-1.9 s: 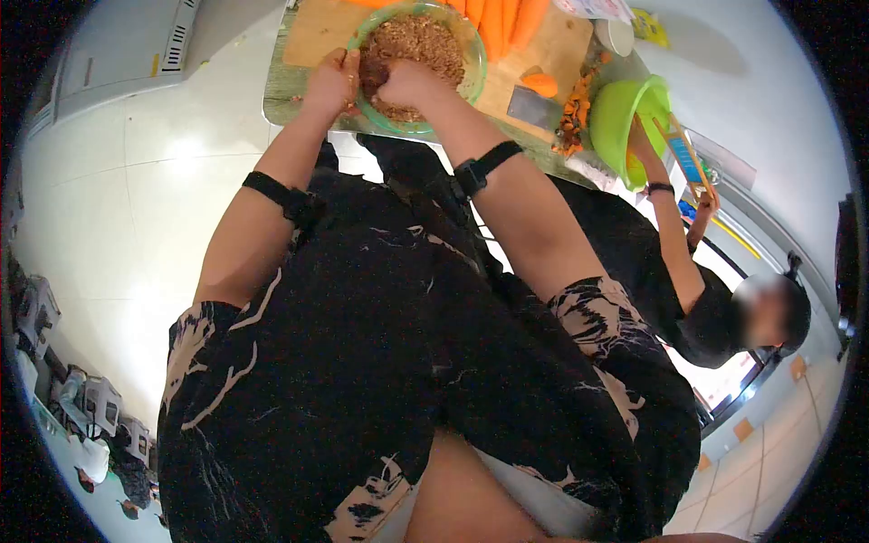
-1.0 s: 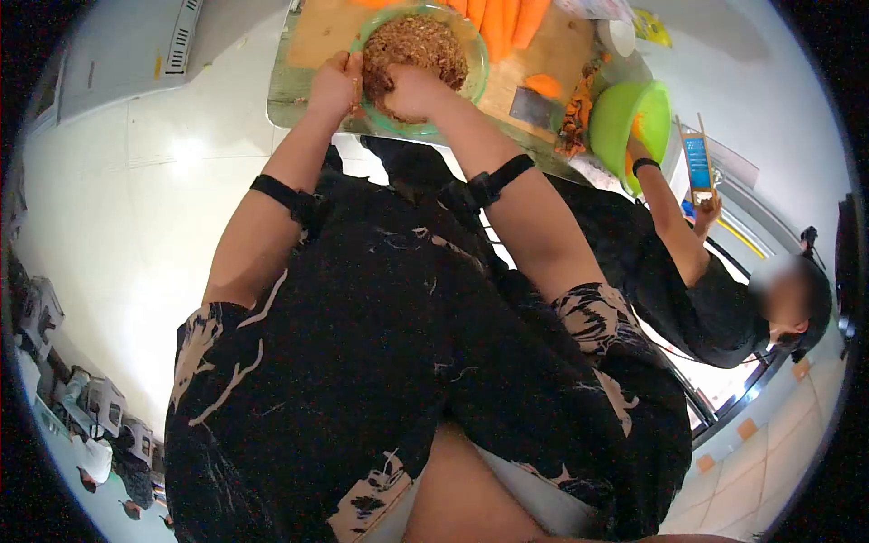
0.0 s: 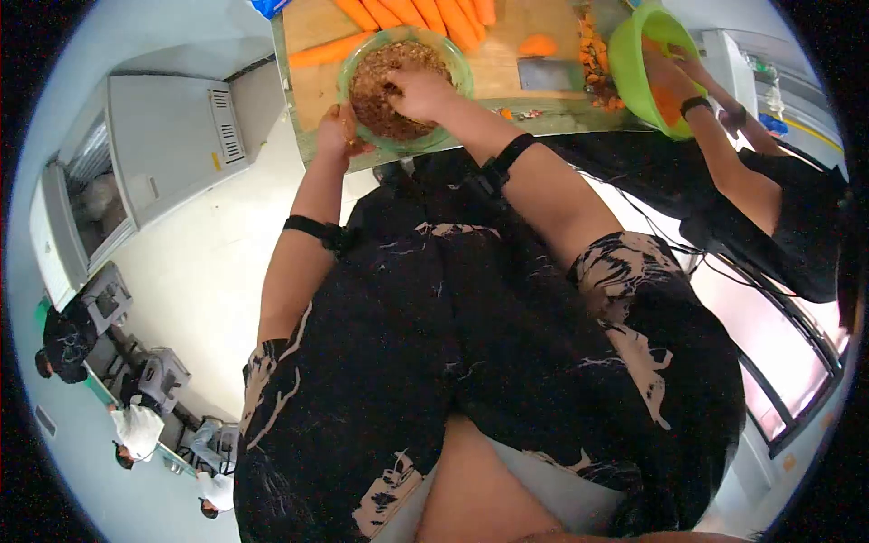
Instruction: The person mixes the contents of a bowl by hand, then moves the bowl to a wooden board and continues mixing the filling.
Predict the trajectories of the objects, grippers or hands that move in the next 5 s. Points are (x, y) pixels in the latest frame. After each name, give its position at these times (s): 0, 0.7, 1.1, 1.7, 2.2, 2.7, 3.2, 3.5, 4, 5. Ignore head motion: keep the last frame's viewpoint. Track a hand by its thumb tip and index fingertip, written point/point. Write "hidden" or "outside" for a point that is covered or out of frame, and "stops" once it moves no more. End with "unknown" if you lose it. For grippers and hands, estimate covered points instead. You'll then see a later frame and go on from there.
brown minced meat filling: (401, 90) (404, 85) (408, 76) (399, 89) (401, 94) (404, 87) (405, 84) (406, 76) (402, 85) (414, 72)
right hand: (393, 100)/(391, 78) (400, 54)/(384, 70) (398, 40)/(384, 53) (396, 103)/(381, 66) (369, 90)/(376, 85) (412, 106)/(388, 84) (396, 95)/(391, 77) (381, 123)/(376, 107) (399, 98)/(397, 83) (387, 107)/(386, 100)

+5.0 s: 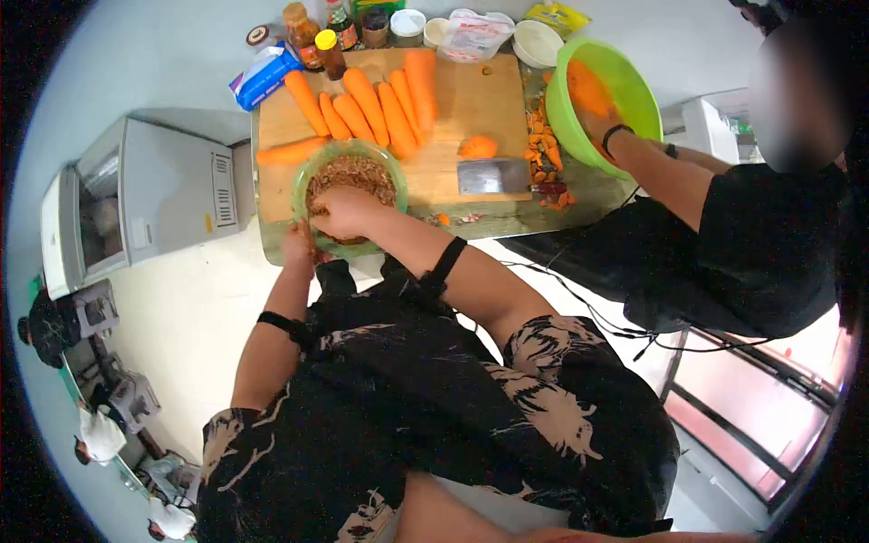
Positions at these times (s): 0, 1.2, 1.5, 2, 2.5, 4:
brown minced meat filling: (350, 187) (343, 192) stops
right hand: (319, 225)/(323, 215) (340, 245)/(341, 238) (348, 209)/(352, 202) (341, 204)/(346, 192) (338, 205)/(340, 192) (355, 209)/(359, 199)

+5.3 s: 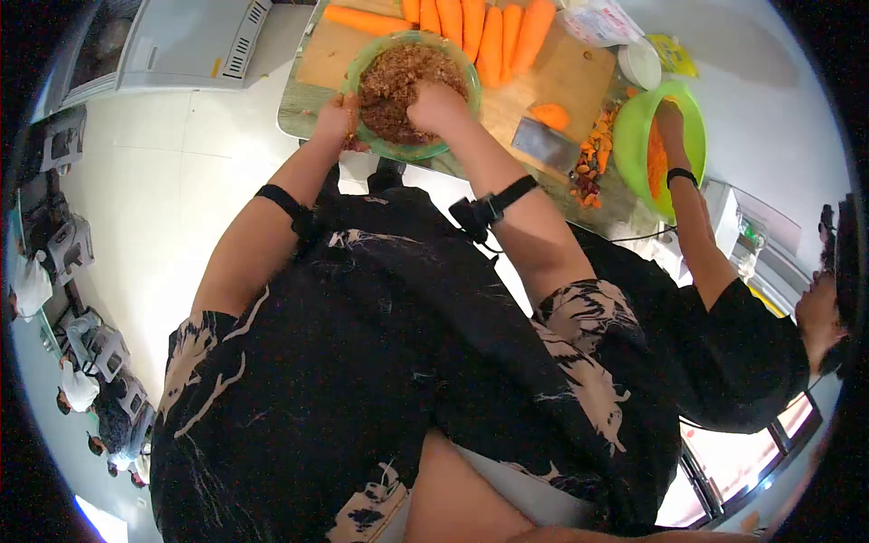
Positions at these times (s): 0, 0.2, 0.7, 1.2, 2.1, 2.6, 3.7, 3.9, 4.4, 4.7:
brown minced meat filling: (407, 90) (413, 88) (420, 90) (425, 93) (409, 97) (409, 94) (409, 91) (403, 101) (405, 99) (411, 91)
left hand: (352, 93)/(354, 101) (354, 89)/(356, 100) (353, 94)/(351, 109) (360, 89)/(354, 98) (371, 104)/(351, 105) (355, 95)/(357, 106) stops
right hand: (412, 108)/(412, 94) (387, 130)/(382, 117) (386, 111)/(378, 95) (415, 125)/(411, 108) (401, 97)/(401, 83) (422, 127)/(424, 115) (396, 145)/(391, 121) (404, 96)/(401, 57) (409, 96)/(411, 59) (388, 120)/(391, 101)

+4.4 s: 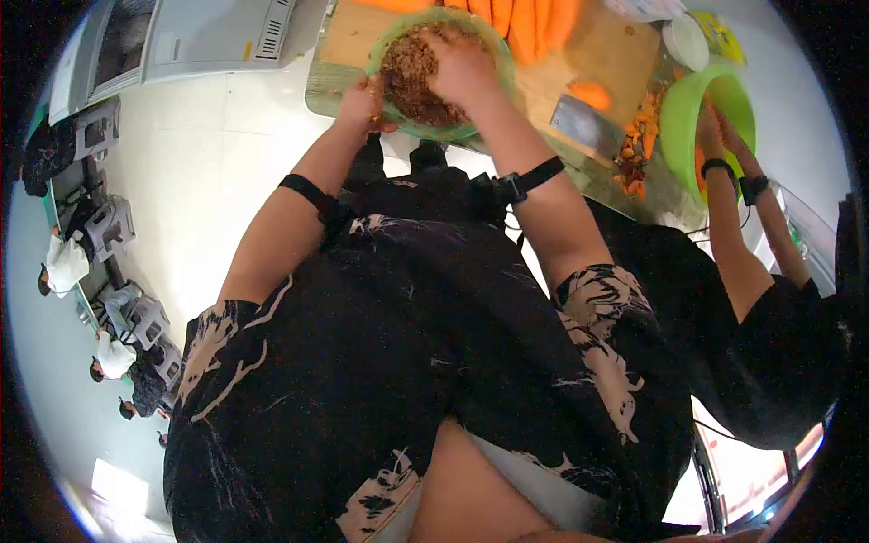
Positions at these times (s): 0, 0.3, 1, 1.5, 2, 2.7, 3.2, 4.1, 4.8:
brown minced meat filling: (430, 75) (436, 67) (430, 73) (431, 74) (437, 73) (434, 64) (441, 55) (445, 55) (439, 59)
right hand: (434, 72)/(434, 34) (413, 96)/(416, 78) (431, 72)/(433, 56) (439, 77)/(439, 60) (457, 85)/(463, 67) (423, 99)/(418, 81) (435, 85)/(442, 76) (426, 83)/(413, 63) (446, 99)/(452, 78)

